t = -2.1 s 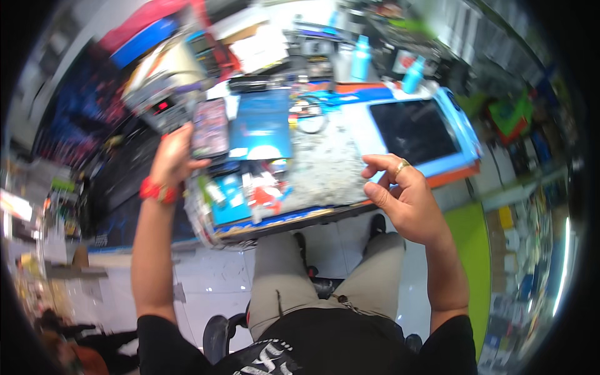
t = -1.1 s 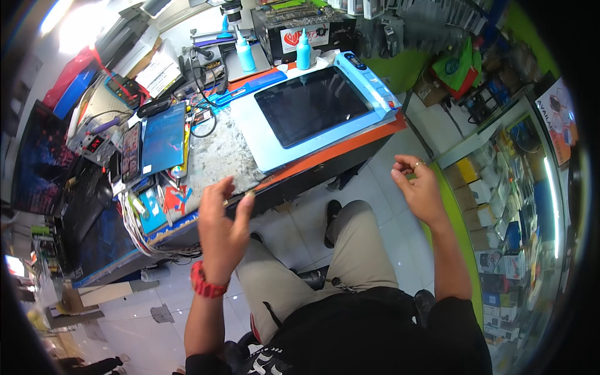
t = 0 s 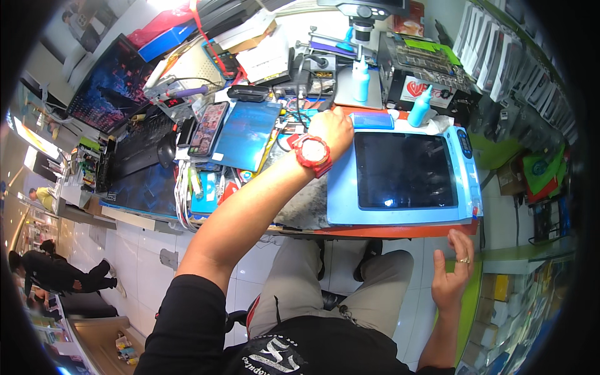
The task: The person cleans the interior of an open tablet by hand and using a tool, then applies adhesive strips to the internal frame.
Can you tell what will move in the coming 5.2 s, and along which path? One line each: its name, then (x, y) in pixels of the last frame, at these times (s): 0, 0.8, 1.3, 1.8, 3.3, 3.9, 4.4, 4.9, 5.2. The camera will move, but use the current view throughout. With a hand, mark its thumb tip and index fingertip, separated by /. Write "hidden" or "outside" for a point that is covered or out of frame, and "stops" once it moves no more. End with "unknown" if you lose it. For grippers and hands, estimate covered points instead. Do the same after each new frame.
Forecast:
blue plastic comb: (356, 120) (279, 112) (294, 63) (306, 73) stops
tablet front glass with black border: (405, 171) (405, 171) (405, 171) (405, 171) (400, 172) (402, 172) (403, 168) (403, 133) (404, 108)
left hand: (339, 130)/(337, 126) (258, 157)/(257, 145) (294, 73)/(285, 67) (268, 100)/(262, 91) (366, 214)/(353, 179) (370, 213)/(356, 182) (372, 215)/(353, 177) (369, 216)/(349, 175) (368, 216)/(347, 175)
right hand: (439, 253)/(451, 233) (412, 290)/(427, 269) (419, 244)/(435, 216) (438, 219)/(450, 208) (429, 214)/(436, 212) (417, 223)/(426, 218) (422, 222)/(426, 212) (453, 139)/(447, 132) (445, 90)/(438, 81)

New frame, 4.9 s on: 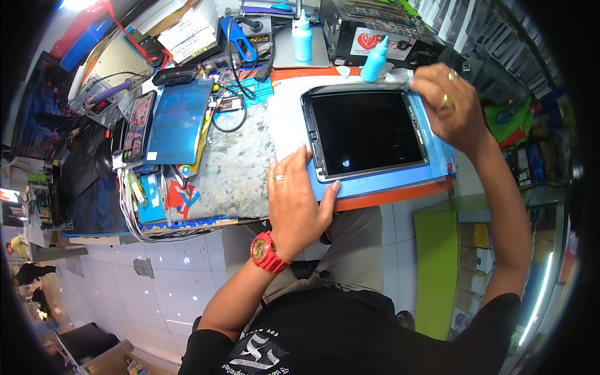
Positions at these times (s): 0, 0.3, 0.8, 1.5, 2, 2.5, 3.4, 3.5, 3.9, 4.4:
tablet front glass with black border: (360, 89) (358, 61) (349, 54) (353, 49) stops
left hand: (331, 186)/(302, 145) (330, 186)/(299, 145) (325, 186)/(315, 172) (321, 182)/(315, 176) (312, 180)/(307, 170) (312, 180)/(306, 167) (300, 166)/(292, 157) (302, 165)/(295, 156) (305, 166)/(297, 155) (303, 167)/(293, 158)
right hand: (420, 92)/(414, 85) (406, 40)/(397, 30) (391, 30)/(376, 13) (420, 166)/(424, 162) (410, 173)/(424, 162) (411, 169)/(423, 159) (409, 172)/(423, 157) stops

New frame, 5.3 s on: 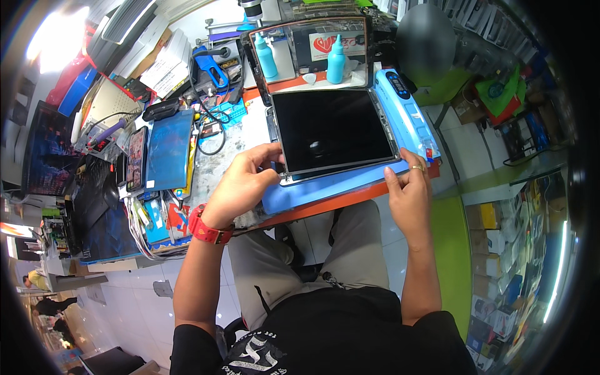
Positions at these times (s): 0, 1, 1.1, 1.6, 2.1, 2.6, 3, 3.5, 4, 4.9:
black tablet LCD panel: (332, 130) (321, 132) (316, 134) (252, 189) (135, 247) (116, 242) (115, 235) (108, 237) stops
left hand: (278, 174)/(287, 150) (259, 116)/(286, 109) (251, 122)/(280, 114) (176, 192)/(199, 179) (105, 252)/(119, 240) (93, 242)/(106, 237) (90, 233)/(106, 234) (87, 230)/(103, 234) (85, 231)/(100, 233) (243, 256)/(234, 246)
right hand: (387, 171)/(402, 152) (389, 172)/(403, 153) (392, 173)/(404, 154) (353, 181)/(333, 169) (148, 235)/(164, 219) (117, 239)/(136, 229) (114, 241)/(129, 223) (111, 248)/(126, 228) (114, 256)/(124, 236) (348, 229)/(350, 220)

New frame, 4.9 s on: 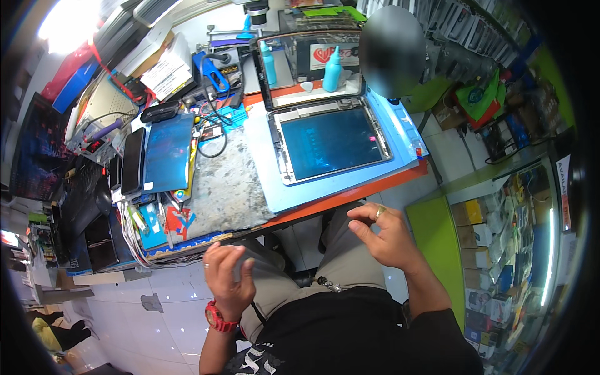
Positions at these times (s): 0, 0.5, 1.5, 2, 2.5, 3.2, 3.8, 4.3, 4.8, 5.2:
silver precision screwdriver: hidden hidden hidden hidden (308, 197) (317, 95) (314, 97) (315, 93) (314, 94) (318, 92)
left hand: (246, 259)/(239, 248) (282, 230)/(282, 217) (176, 200)/(164, 200) (158, 207)/(153, 205) (299, 213)/(296, 200) (304, 193)/(297, 188) (304, 191)/(299, 187) (308, 191)/(301, 188) (308, 191)/(301, 187) (304, 189)/(297, 183)
right hand: (351, 224)/(351, 216) (361, 198)/(363, 192) (312, 240)/(313, 231) (318, 240)/(319, 233) (304, 204)/(296, 196) (313, 96)/(317, 69) (306, 97)/(309, 80) (304, 96)/(310, 83) (307, 96)/(314, 79) (310, 97)/(317, 79)

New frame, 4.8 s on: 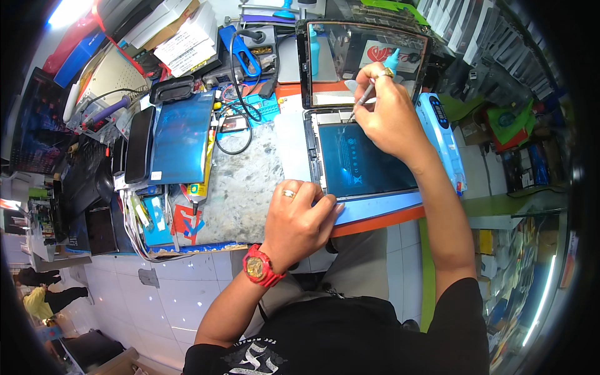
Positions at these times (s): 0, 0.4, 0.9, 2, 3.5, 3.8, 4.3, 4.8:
silver precision screwdriver: (363, 98) (368, 97) (377, 92) (299, 97) (267, 172) stops
left hand: (337, 207)/(331, 203) (334, 205)/(328, 199) (295, 160)/(289, 147) (273, 130)/(270, 112) (292, 205)/(291, 193) (330, 211)/(333, 192) (330, 217)/(331, 201) (184, 220)/(174, 217)
right hand: (353, 99)/(364, 80) (356, 100)/(368, 82) (363, 89)/(377, 78) (295, 90)/(308, 88) (349, 201)/(354, 193) (382, 142)/(384, 139) (343, 132)/(349, 128) (278, 197)/(282, 191)

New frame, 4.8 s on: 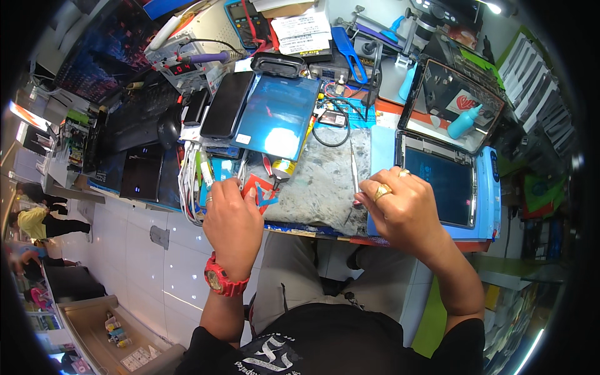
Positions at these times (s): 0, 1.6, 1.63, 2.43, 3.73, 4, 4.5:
orange screwdriver with yellow cap: hidden (155, 157) (153, 156) hidden (441, 219) (438, 221) (428, 232)
left hand: (251, 192)/(240, 186) (164, 147)/(158, 155) (163, 147)/(157, 155) (415, 269)/(424, 250) (393, 229)/(395, 221) stops
right hand: (363, 197)/(369, 193) (403, 253)/(412, 244) (403, 254)/(412, 246) (414, 259)/(423, 243) (431, 223)/(444, 212) (430, 225)/(442, 213) (425, 233)/(433, 228)

